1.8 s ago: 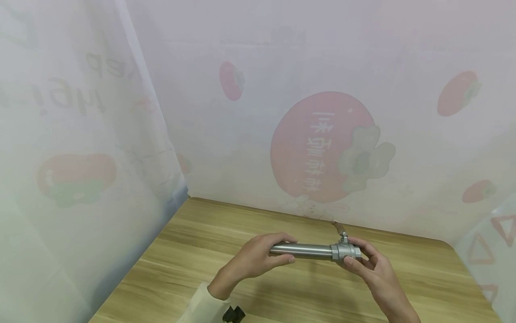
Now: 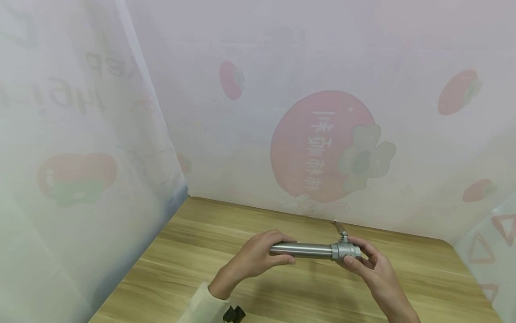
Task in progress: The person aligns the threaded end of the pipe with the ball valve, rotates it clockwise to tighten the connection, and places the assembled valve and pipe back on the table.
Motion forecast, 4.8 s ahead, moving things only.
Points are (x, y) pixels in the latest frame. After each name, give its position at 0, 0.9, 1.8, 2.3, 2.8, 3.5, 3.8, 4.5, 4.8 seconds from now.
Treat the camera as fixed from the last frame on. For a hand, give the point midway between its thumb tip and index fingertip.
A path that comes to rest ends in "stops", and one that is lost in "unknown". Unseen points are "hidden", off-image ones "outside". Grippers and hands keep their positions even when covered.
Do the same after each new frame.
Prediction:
left hand: (286, 251) (287, 249) (286, 248) (286, 247) (286, 246) (286, 245) (287, 245) (286, 243) (286, 240)

